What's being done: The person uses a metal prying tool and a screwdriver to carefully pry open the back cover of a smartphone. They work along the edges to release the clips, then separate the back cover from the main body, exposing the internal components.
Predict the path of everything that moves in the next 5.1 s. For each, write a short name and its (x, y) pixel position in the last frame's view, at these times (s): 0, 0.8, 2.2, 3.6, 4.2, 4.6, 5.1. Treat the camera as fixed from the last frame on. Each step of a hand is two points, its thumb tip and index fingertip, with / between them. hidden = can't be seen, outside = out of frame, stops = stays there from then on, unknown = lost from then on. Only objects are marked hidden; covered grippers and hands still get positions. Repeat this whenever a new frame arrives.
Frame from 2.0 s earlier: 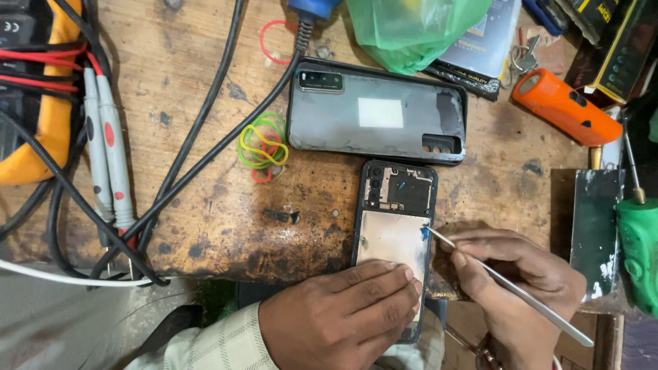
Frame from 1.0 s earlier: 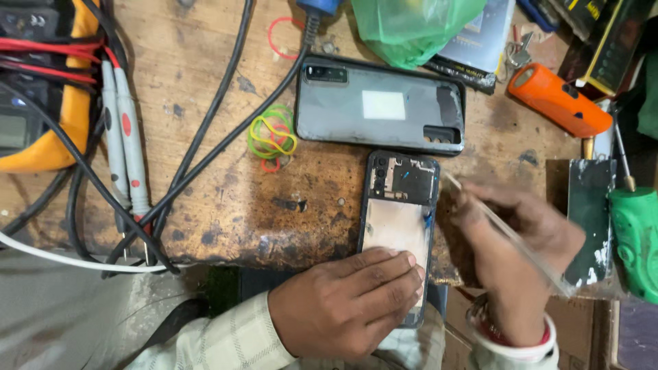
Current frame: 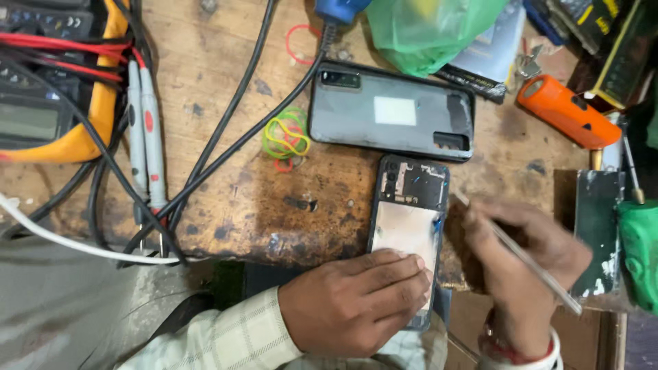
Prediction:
opened smartphone body: (406, 239) (407, 239) (410, 237) (413, 242) (413, 239) (410, 246) (378, 229)
metal prying tool (tweezers): (518, 252) (523, 232) (530, 243) (525, 236) (535, 240) (548, 270) (509, 281)
left hand: (401, 316)/(417, 289) (401, 317)/(417, 290) (393, 315)/(417, 291) (406, 303)/(429, 290) (409, 305)/(425, 288) (381, 338)/(392, 322) (380, 277)/(385, 234)
right hand: (473, 207)/(483, 194) (483, 204)/(487, 190) (486, 217)/(491, 197) (481, 201)/(484, 187) (490, 202)/(495, 185) (493, 231)/(501, 218) (483, 265)/(488, 247)

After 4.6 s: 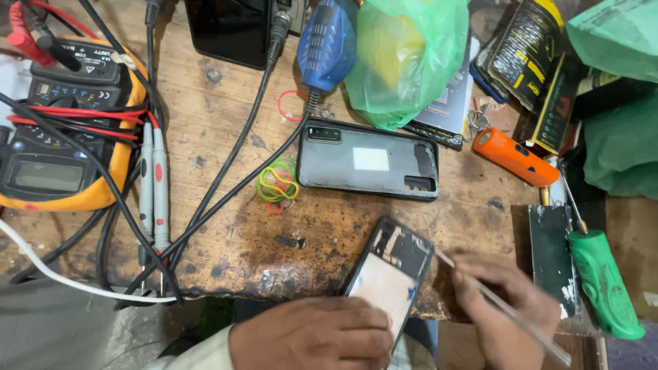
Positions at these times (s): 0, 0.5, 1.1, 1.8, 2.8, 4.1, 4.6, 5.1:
opened smartphone body: (382, 290) (354, 277) (358, 271) (353, 270) (360, 267) (361, 268) (372, 275) (404, 308)
metal prying tool (tweezers): (503, 306) (474, 319) (468, 304) (443, 275) (432, 286) (438, 286) (534, 333) (509, 243)
left hand: outside/(371, 364) (358, 321)/(361, 280) (352, 317)/(364, 288) (355, 322)/(359, 291) (366, 317)/(364, 290) (365, 332)/(372, 292) (367, 345)/(382, 293) (400, 360)/(392, 265)
right hand: (455, 273)/(461, 261) (452, 305)/(454, 289) (431, 271)/(439, 258) (404, 250)/(408, 232) (400, 243)/(407, 236) (406, 236)/(415, 224) (528, 291)/(513, 279) (511, 323)/(515, 307)

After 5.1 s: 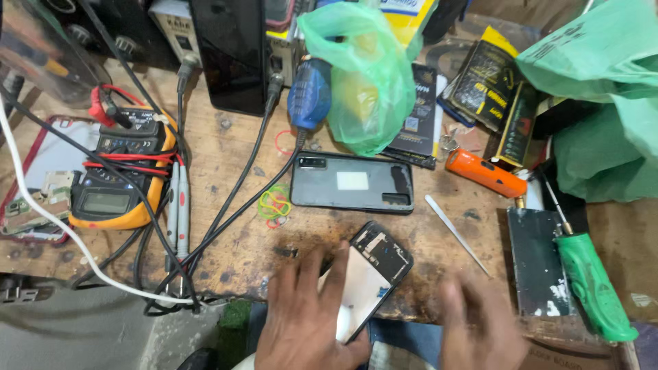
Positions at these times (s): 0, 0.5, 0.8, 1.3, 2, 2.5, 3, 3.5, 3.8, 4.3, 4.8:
opened smartphone body: (357, 284) (363, 328) (347, 337) (353, 326) (374, 291) (348, 230) (332, 234) (337, 232) (338, 234) (333, 236) (338, 241)
gold precision screwdriver: (520, 202) (520, 202) (520, 202) (520, 202) (520, 202) (521, 184) (521, 165) (511, 182) (470, 215) (468, 223) (531, 248)
yellow rubber band: hidden hidden hidden hidden hidden hidden (548, 136) (529, 151) (489, 183) (481, 205) (447, 185)
left hand: (357, 331)/(339, 244) (336, 305)/(328, 263) (314, 287)/(314, 300) (313, 295)/(313, 290) (306, 274)/(316, 269) (297, 268)/(279, 244) (283, 279)/(254, 215) (333, 282)/(343, 236) (335, 279)/(343, 238) (337, 273)/(328, 213) (315, 268)/(302, 239)
right hand: (455, 294)/(462, 282) (391, 336)/(387, 313) (362, 350)/(359, 319) unknown

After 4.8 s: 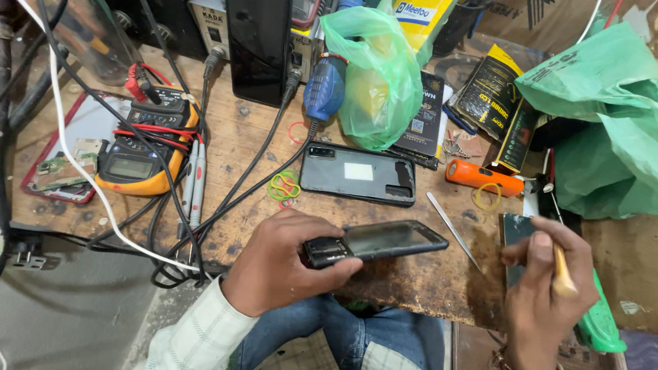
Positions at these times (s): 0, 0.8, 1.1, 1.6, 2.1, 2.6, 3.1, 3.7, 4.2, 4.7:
opened smartphone body: (376, 244) (346, 238) (358, 222) (356, 248) (355, 254) (360, 247) (357, 244) (358, 240) (366, 245) (366, 243)
gold precision screwdriver: (560, 269) (419, 275) (436, 238) (441, 279) (499, 261) (456, 217) (444, 215) (441, 212) (443, 227) (456, 221)
left hand: (353, 267)/(341, 239) (346, 244)/(335, 238) (325, 202)/(323, 199) (313, 219)/(320, 216) (352, 303)/(347, 240) (351, 302)/(346, 233) (351, 300)/(346, 231) (350, 299)/(346, 232) (342, 292)/(351, 234) (405, 249)/(404, 232)
right hand: (541, 231)/(537, 224) (394, 258)/(406, 249) (414, 231)/(431, 221) (412, 275)/(436, 257) (473, 251)/(475, 236) (434, 228)/(491, 208) (420, 227)/(476, 201) (430, 225)/(477, 205) (421, 241)/(473, 216) (437, 230)/(492, 207)

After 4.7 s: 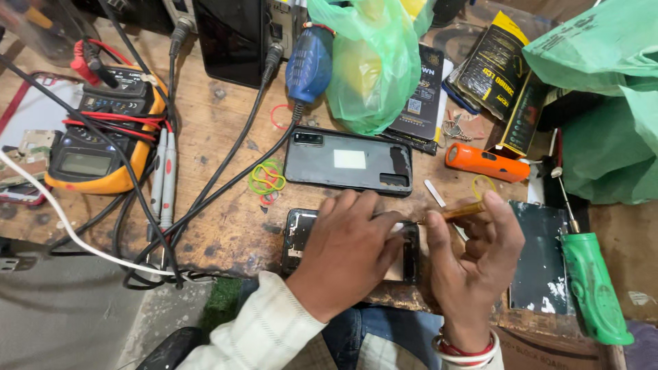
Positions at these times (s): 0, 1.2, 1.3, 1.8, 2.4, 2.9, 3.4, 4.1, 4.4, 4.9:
gold precision screwdriver: (455, 213) (491, 235) (481, 229) (472, 233) (460, 237) (465, 234) (470, 230) (463, 233) (471, 234) (515, 254)
left hand: (399, 242)/(399, 223) (434, 232)/(426, 234) (438, 220)/(434, 215) (429, 228)/(428, 215) (348, 163)/(338, 148) (349, 151)/(348, 148) (357, 154)/(357, 148) (427, 251)/(415, 218) (408, 260)/(412, 233) (438, 253)/(430, 257)
right hand: (435, 221)/(496, 195) (456, 236)/(540, 221) (451, 239)/(528, 222) (443, 244)/(514, 225) (445, 249)/(500, 229) (446, 238)/(509, 217) (455, 239)/(512, 219) (434, 244)/(501, 217) (443, 241)/(517, 225) (479, 255)/(574, 260)

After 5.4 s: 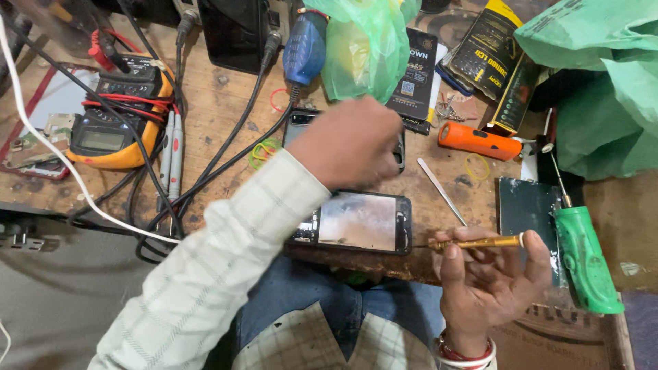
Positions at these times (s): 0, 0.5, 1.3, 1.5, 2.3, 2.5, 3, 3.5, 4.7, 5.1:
gold precision screwdriver: (477, 244) (460, 245) (444, 242) (446, 243) (456, 247) (467, 252) (443, 246) (438, 248) (456, 293) (448, 286)
left hand: (384, 160)/(372, 148) (336, 139)/(326, 132) (344, 156)/(327, 147) (411, 262)/(411, 234) (400, 277)/(400, 220) (397, 274)/(398, 234) (399, 274)/(394, 236) (397, 264)/(383, 191) (401, 248)/(387, 216) (405, 249)/(387, 215)
right hand: (453, 247)/(527, 238) (435, 252)/(503, 238) (424, 256)/(486, 234) (442, 256)/(493, 234) (436, 258)/(501, 237) (443, 259)/(512, 246) (424, 258)/(485, 237) (418, 257)/(474, 243) (430, 282)/(435, 270) (431, 285)/(439, 268)

